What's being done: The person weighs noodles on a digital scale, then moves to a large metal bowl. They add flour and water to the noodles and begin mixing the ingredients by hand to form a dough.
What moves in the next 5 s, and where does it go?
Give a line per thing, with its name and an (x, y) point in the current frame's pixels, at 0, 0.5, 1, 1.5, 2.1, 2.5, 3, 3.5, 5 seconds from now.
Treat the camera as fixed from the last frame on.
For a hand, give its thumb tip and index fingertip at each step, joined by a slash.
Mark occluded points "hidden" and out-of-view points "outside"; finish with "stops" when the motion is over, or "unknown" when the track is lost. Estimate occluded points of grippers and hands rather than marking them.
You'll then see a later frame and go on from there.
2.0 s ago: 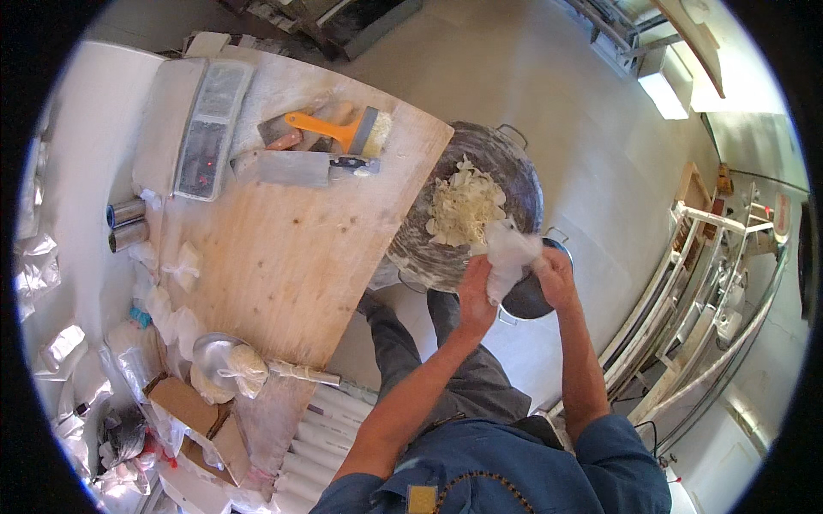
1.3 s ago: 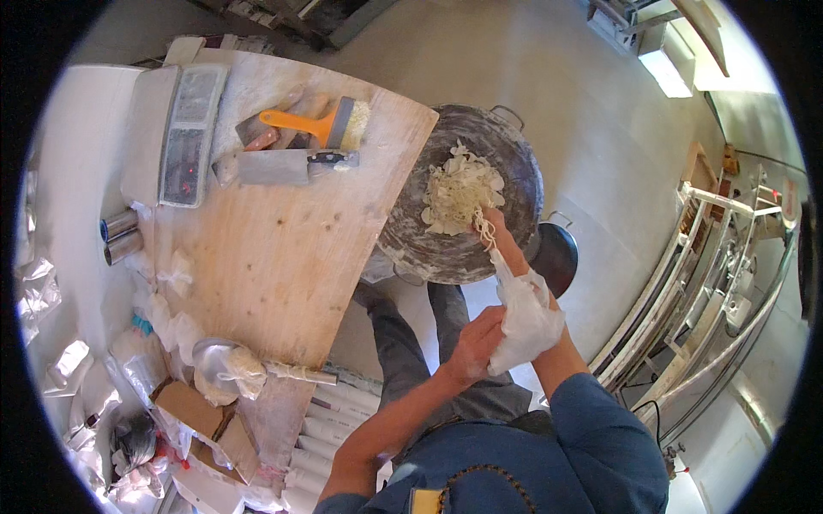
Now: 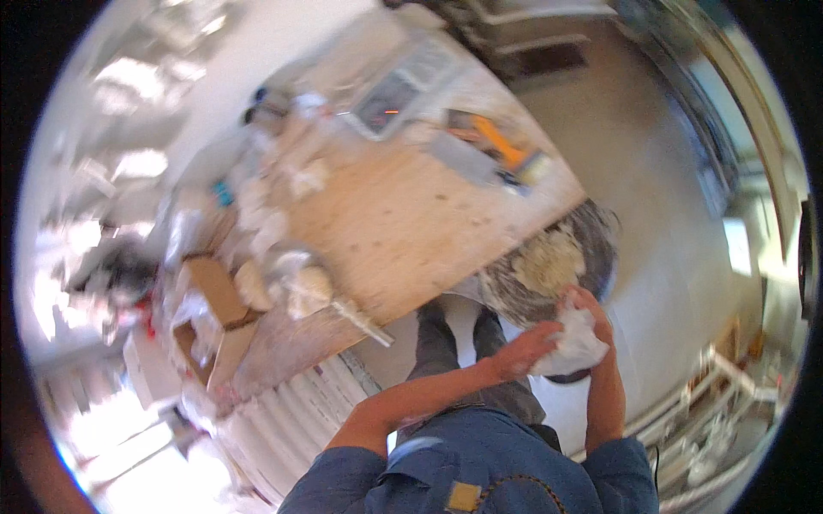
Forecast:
thin white plastic bag: (572, 342) (442, 253) (256, 178) stops
clear plastic noodle bag with tied handles: (306, 289) (306, 289) (308, 288) (310, 282) (315, 288) (305, 285) (313, 281) (299, 280) (520, 271)
bunch of yellow noodles: (307, 292) (307, 292) (309, 293) (313, 285) (313, 284) (304, 283) (315, 288) (301, 285) (499, 281)
left hand: (551, 353)/(562, 335) (417, 288)/(418, 276) (267, 273)/(260, 261) (313, 289)/(309, 282) (298, 300)/(295, 288) (278, 296)/(274, 286) (288, 291)/(288, 290) (265, 292)/(271, 292) (504, 243)/(502, 237)
right hand: (573, 295)/(568, 293) (507, 244)/(509, 253) (319, 279)/(317, 269) (287, 287)/(289, 284) (314, 297)/(313, 289) (321, 287)/(325, 285) (315, 283)/(321, 282) (296, 302)/(291, 291) (550, 277)/(531, 264)

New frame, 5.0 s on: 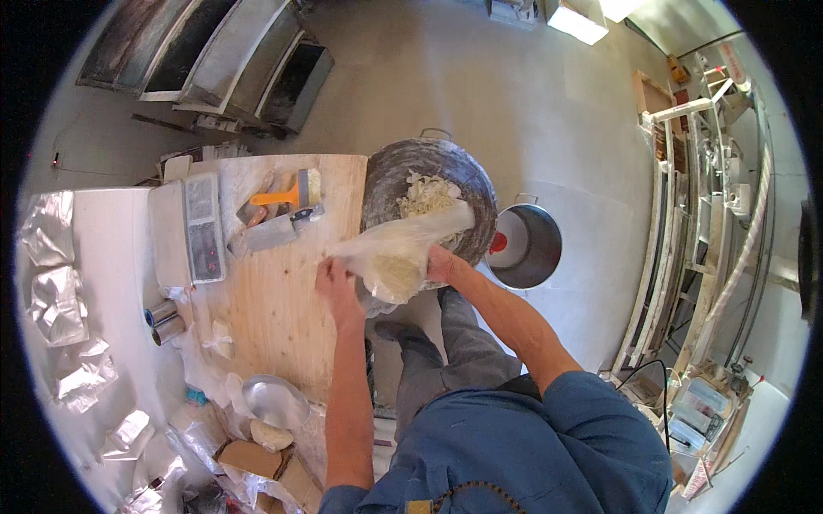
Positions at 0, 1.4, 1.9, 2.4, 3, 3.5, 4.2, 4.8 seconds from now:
clear plastic noodle bag with tied handles: (396, 253) (422, 213) (297, 324) (211, 393) (211, 393) (211, 393) hidden hidden
bunch of yellow noodles: (395, 274) (421, 199) (421, 199) (421, 199) hidden hidden hidden hidden
large metal scoop with wrapped handle: (274, 401) (274, 401) (274, 401) (275, 400) (277, 442) outside outside outside
left hand: (341, 260)/(340, 256) (386, 285)/(391, 279) (267, 351)/(267, 339) (292, 455)/(289, 446) (481, 472)/(479, 468) outside outside outside
right hand: (411, 237)/(392, 243) (429, 206)/(425, 213) (349, 327)/(355, 317) (358, 401)/(364, 402) (343, 437)/(343, 434) outside outside outside

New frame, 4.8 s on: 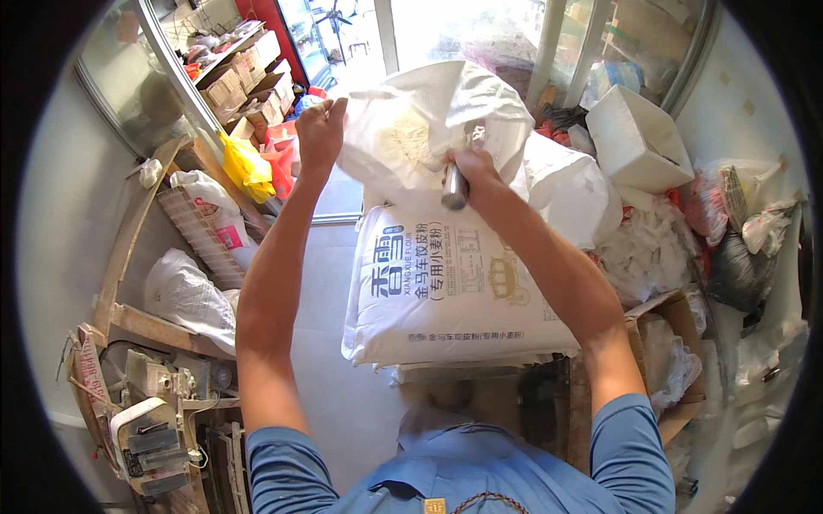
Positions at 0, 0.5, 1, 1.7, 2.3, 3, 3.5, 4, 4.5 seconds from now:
large metal scoop with wrapped handle: (458, 135) (385, 155) (432, 121) (438, 128) (410, 131) (433, 134) (433, 203) outside outside
open white flour sack: (435, 132) (404, 132) (445, 139) (455, 149) (442, 150) (444, 154) (414, 154) (570, 227) (570, 227)
left hand: (346, 102)/(339, 116) (332, 84)/(336, 108) (346, 107)/(358, 105) (356, 126)/(368, 136) (328, 130)/(343, 126) (340, 140)/(355, 133) (337, 171)/(330, 150) (468, 386)/(483, 361) (566, 512)/(569, 504)
right hand: (445, 157)/(446, 160) (378, 179)/(377, 164) (435, 164)/(439, 169) (448, 184)/(449, 191) (396, 152)/(399, 153) (432, 186)/(435, 198) (435, 310)/(436, 322) outside/(453, 513) outside

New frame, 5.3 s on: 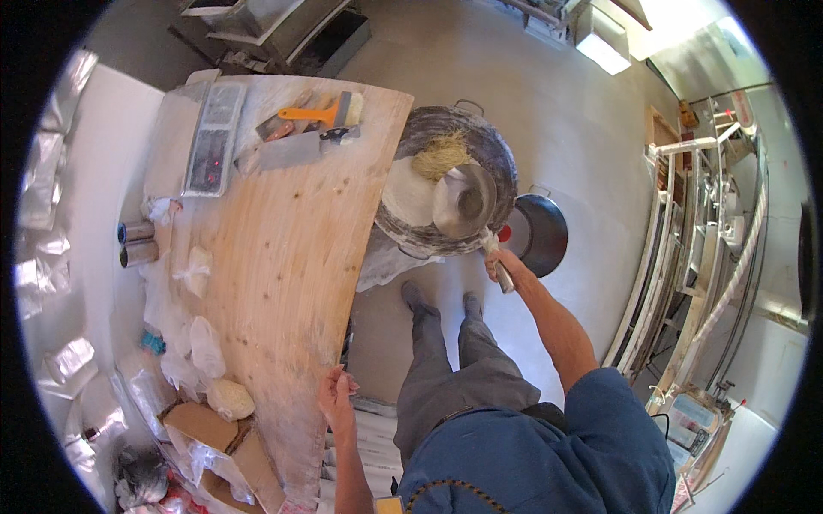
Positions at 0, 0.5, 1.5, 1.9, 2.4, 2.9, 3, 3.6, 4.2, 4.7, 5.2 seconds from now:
large metal scoop with wrapped handle: (463, 200) (501, 214) (491, 211) (506, 232) (465, 229) outside outside outside (307, 505) (259, 331) (259, 331)
left hand: (342, 378)/(342, 368) (385, 357)/(386, 350) (406, 374)/(405, 366) (433, 395)/(431, 388) (450, 413)/(443, 406) (473, 482)/(468, 478) (487, 498)/(482, 495) (500, 502)/(497, 498) outside outside (361, 221)/(359, 204)
right hand: (487, 258)/(488, 261) (527, 281)/(526, 279) (535, 272)/(533, 270) (557, 278)/(554, 277) (551, 265)/(545, 260) outside outside outside (403, 511)/(384, 502) (362, 405)/(369, 401) (518, 250)/(516, 255)

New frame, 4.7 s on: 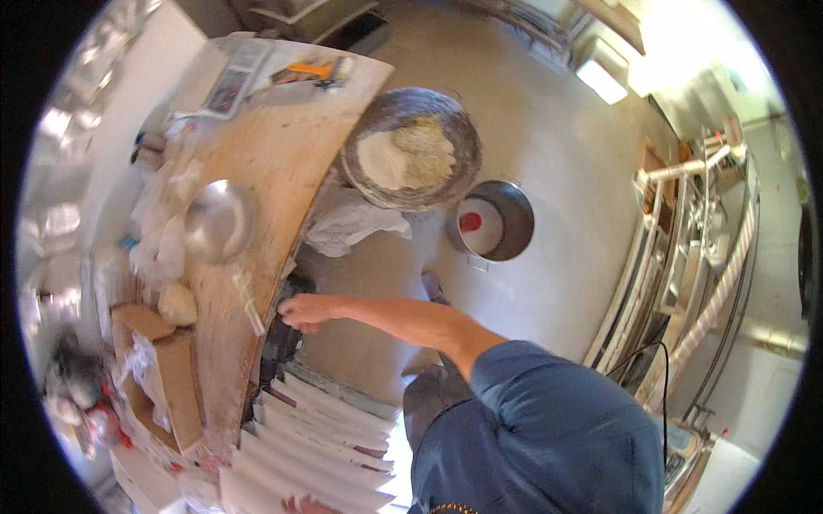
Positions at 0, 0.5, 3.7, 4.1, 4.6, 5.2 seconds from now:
red plastic cup: (471, 221) (471, 221) (449, 148) (440, 134) (432, 111) (510, 183)
left hand: (279, 475)/(260, 473) (326, 142)/(329, 128) (365, 92)/(367, 88) stops
right hand: (288, 318)/(297, 320) (483, 233)/(481, 239) (455, 155)/(462, 148) (449, 136)/(456, 132) (435, 124)/(437, 121) (514, 192)/(516, 193)

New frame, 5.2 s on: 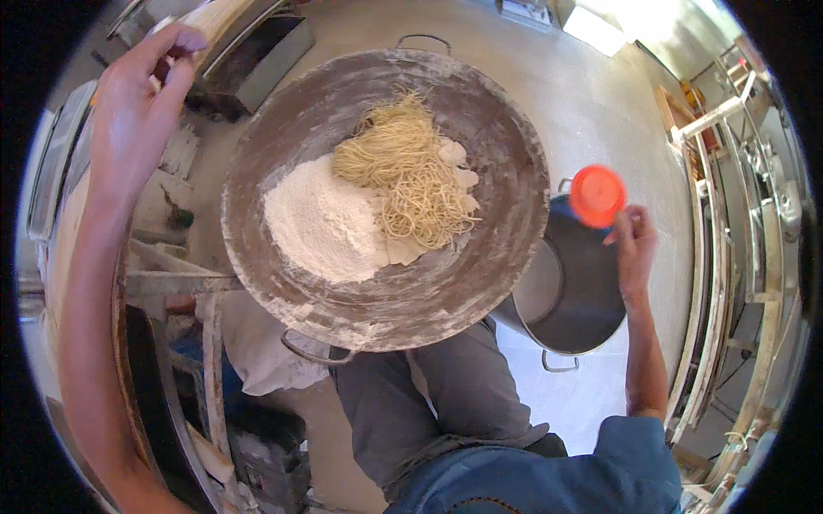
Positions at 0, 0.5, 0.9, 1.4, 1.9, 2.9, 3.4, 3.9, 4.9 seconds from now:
bunch of yellow noodles: (392, 152) (421, 165) (401, 181) (374, 252) (392, 158) (399, 189) (399, 189) (397, 178) (402, 203)
red plastic cup: (598, 197) (537, 252) (518, 266) (516, 257) (567, 264) (451, 96) (593, 266) hidden hidden
left hand: (187, 59)/(196, 42) (398, 191)/(415, 115) (384, 214)/(395, 195) (313, 289)/(324, 277) (353, 161)/(359, 135) unknown
right hand: (612, 214)/(613, 214) (533, 255)/(527, 262) (512, 275)/(518, 270) (531, 259)/(534, 259) (578, 271)/(584, 271) (491, 101)/(497, 97) (617, 260)/(617, 259) (392, 219)/(362, 204) (408, 234)/(381, 219)

